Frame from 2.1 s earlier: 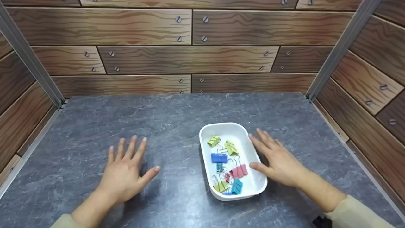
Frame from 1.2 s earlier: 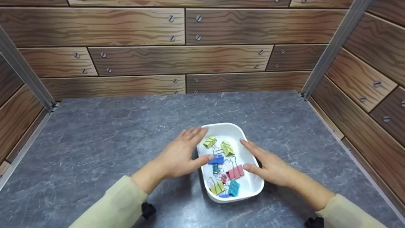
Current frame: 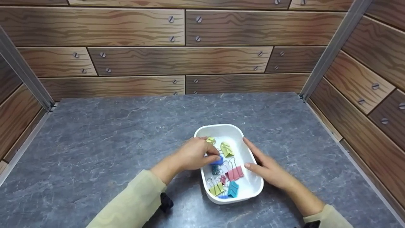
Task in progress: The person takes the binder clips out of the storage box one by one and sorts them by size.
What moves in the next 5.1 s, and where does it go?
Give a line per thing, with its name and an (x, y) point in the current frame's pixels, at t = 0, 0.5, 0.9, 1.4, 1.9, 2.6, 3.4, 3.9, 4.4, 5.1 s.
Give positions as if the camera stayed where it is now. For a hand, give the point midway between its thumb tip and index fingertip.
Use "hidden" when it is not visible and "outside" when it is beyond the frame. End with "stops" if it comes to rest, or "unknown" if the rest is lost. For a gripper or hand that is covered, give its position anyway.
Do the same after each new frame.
large blue binder clip: (218, 161) (216, 160) (215, 151) (188, 135) (169, 137) (177, 147) stops
left hand: (226, 160) (224, 153) (221, 143) (193, 126) (174, 126) (183, 136) (185, 135) (184, 133) (180, 131) (199, 121)

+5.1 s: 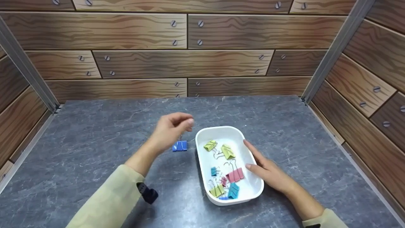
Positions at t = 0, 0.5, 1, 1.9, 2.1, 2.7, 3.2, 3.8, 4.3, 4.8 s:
large pink binder clip: (235, 175) (235, 175) (235, 175) (235, 175) (235, 175) (231, 171) (229, 168) (226, 161) (200, 146) (168, 138)
left hand: (200, 123) (232, 144) (239, 156) (238, 164) (238, 163) (238, 160) (237, 156) (233, 149) (205, 133) (172, 127)

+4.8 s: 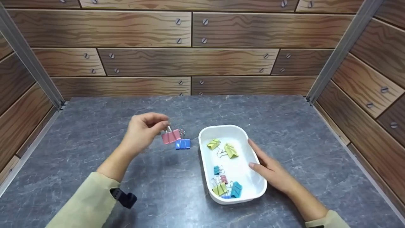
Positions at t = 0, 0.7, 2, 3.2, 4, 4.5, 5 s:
large pink binder clip: (171, 136) (162, 139) (164, 144) stops
left hand: (175, 125) (169, 128) (172, 131) (167, 121) (212, 132) (233, 138) (236, 143)

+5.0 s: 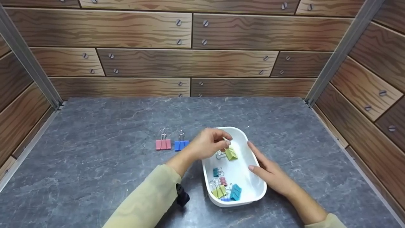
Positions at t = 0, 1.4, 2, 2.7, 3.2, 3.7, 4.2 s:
large yellow-green binder clip: (231, 153) (232, 155) (229, 153) (227, 152) (220, 145) (177, 131) (146, 135)
left hand: (236, 144) (236, 152) (236, 149) (234, 144) (227, 137) (185, 122) (154, 126)

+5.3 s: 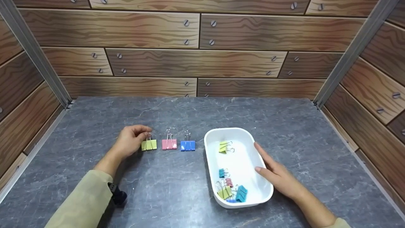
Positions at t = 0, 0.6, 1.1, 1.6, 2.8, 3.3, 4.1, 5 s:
medium yellow-green binder clip: (225, 193) (225, 193) (225, 193) (225, 193) (225, 193) (224, 193) (225, 192) (224, 164)
left hand: (157, 135) (154, 133) (172, 125) (217, 144) (232, 182) (232, 184) (231, 183) (232, 153)

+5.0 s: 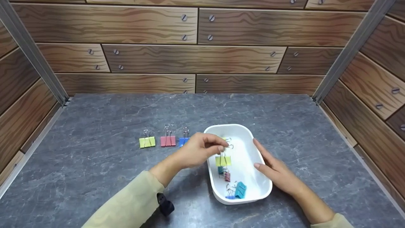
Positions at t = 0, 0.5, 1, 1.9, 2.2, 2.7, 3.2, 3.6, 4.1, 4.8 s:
medium yellow-green binder clip: (223, 161) (202, 144) (188, 150) (186, 157) (185, 157) (186, 158) (187, 158) (186, 158) (186, 158) hidden
left hand: (231, 150) (210, 134) (197, 140) (194, 148) (193, 148) (194, 149) (194, 149) (190, 148) (188, 139) (228, 154)

